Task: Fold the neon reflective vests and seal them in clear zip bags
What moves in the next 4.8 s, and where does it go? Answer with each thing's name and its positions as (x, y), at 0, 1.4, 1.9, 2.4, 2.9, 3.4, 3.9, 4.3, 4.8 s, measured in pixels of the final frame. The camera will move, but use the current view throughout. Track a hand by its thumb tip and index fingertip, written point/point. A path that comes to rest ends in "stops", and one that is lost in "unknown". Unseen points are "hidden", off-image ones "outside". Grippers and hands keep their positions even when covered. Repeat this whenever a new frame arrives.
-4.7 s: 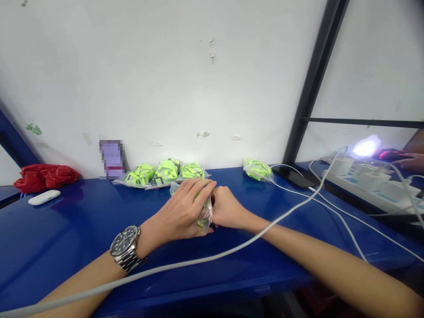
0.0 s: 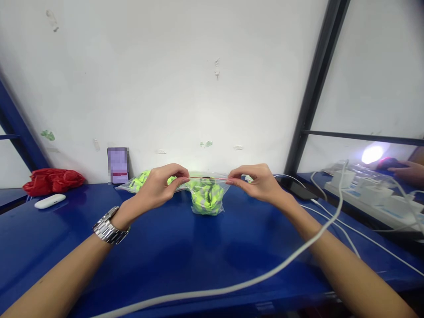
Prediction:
left hand: (188, 177)/(188, 178) (186, 178)/(185, 179) (187, 179)/(187, 180) (189, 181)/(190, 182) (189, 183)/(192, 183) (192, 185)/(194, 185) (191, 185)/(193, 185) (196, 186)/(199, 185) (195, 187)/(197, 188)
right hand: (229, 181)/(230, 182) (232, 178)/(234, 180) (232, 179)/(234, 181) (230, 181)/(231, 184) (230, 182)/(227, 183) (227, 184)/(226, 185) (227, 183)/(225, 186) (225, 186)/(222, 185) (222, 186)/(222, 188)

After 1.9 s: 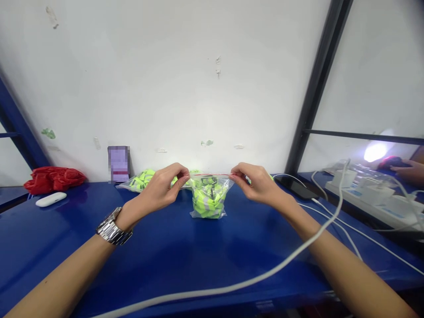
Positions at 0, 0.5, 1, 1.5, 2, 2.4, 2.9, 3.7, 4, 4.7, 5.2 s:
left hand: (188, 178)/(188, 179) (190, 179)/(191, 181) (190, 181)/(193, 181) (192, 184)/(194, 184) (192, 184)/(194, 184) (197, 185)/(199, 184) (196, 186)/(197, 187) (198, 188)/(201, 188) (198, 187)/(201, 188) (202, 188)/(204, 189) (202, 190)/(203, 192)
right hand: (233, 177)/(235, 180) (231, 180)/(232, 183) (231, 181)/(228, 181) (228, 183)/(227, 184) (228, 182)/(226, 185) (226, 185)/(223, 184) (223, 185)/(223, 187) (221, 187)/(218, 189) (219, 187)/(217, 189) (216, 188)/(211, 189) (214, 189)/(209, 189)

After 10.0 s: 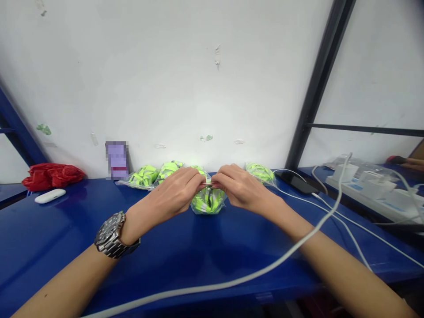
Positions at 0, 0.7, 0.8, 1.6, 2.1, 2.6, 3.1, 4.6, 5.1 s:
left hand: (202, 187)/(203, 187) (205, 189)/(207, 190) (206, 190)/(208, 189) (196, 186)/(198, 191) (194, 186)/(200, 190) (194, 183)/(197, 186) (206, 191)/(209, 186) (206, 192)/(204, 196) (202, 192)/(204, 193)
right hand: (218, 182)/(215, 187) (216, 186)/(214, 190) (214, 187)/(210, 189) (222, 184)/(219, 187) (222, 183)/(220, 187) (223, 181)/(220, 183) (220, 187)/(219, 190) stops

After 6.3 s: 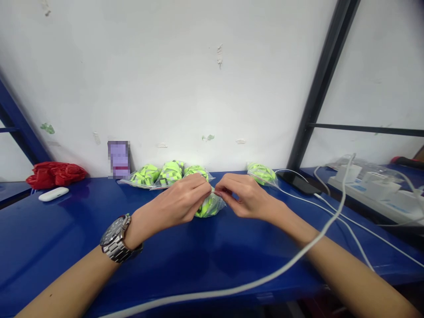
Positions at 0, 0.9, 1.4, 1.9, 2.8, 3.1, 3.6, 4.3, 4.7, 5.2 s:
clear zip bag with neon vest: (209, 203) (209, 200) (209, 204) (211, 198) (212, 199) (212, 198) (211, 201) (215, 199) (216, 196) (217, 196)
left hand: (207, 194)/(210, 200) (205, 191)/(205, 193) (197, 192)/(200, 201) (203, 189)/(202, 191) (204, 193)/(205, 193) (204, 193)/(205, 194) (207, 194)/(206, 200) (210, 193)/(204, 197) (202, 190)/(197, 195) (213, 213)/(216, 212)
right hand: (221, 191)/(219, 196) (226, 187)/(224, 191) (219, 191)/(215, 197) (225, 186)/(224, 191) (221, 188)/(215, 190) (219, 189)/(216, 192) (219, 191)/(217, 198) (229, 190)/(223, 195) (234, 191)/(230, 195) (222, 212)/(216, 195)

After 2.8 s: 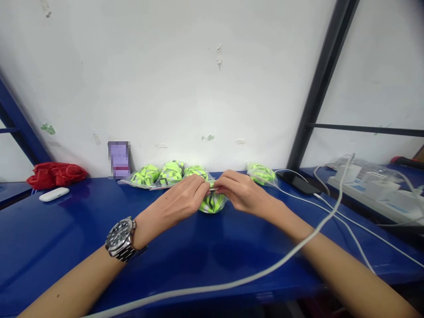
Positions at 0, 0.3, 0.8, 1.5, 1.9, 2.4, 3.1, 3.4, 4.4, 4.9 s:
clear zip bag with neon vest: (212, 200) (212, 199) (211, 201) (215, 200) (216, 196) (217, 196) (223, 173) (220, 172) stops
clear zip bag with neon vest: (262, 174) (262, 174) (262, 174) (262, 174) (262, 174) (262, 174) (262, 174) (262, 174) (219, 182) (195, 195)
left hand: (205, 194)/(205, 194) (204, 194)/(205, 194) (208, 194)/(206, 200) (211, 193)/(205, 197) (202, 190)/(198, 195) (213, 213)/(216, 212) (204, 195)/(205, 179) (200, 193)/(194, 191) (208, 205)/(203, 213) (201, 199)/(197, 208)
right hand: (222, 188)/(215, 191) (220, 189)/(216, 192) (220, 192)/(217, 198) (229, 190)/(223, 195) (234, 191)/(231, 195) (222, 212)/(216, 196) (228, 178)/(222, 171) (218, 184)/(216, 170) (219, 175)/(226, 167) (208, 192)/(206, 195)

